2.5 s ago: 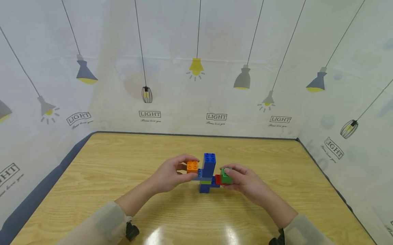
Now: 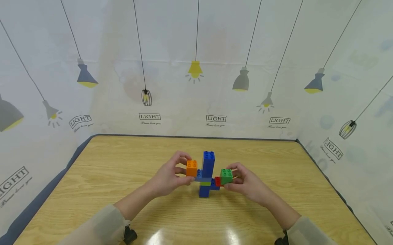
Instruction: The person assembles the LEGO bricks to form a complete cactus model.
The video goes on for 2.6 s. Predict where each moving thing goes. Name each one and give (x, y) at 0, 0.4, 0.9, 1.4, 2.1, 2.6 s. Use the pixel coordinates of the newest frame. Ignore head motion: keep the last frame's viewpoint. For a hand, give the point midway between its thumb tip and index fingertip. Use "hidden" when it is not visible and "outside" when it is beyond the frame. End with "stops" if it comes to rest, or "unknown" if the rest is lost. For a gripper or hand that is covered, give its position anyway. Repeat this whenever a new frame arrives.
multicolored LEGO cactus model: (206, 178) (206, 174) (206, 173) (205, 175) (200, 179) (200, 184)
left hand: (194, 167) (192, 160) (192, 162) (190, 164) (188, 167) (188, 173)
right hand: (224, 175) (226, 167) (224, 170) (222, 172) (217, 175) (216, 180)

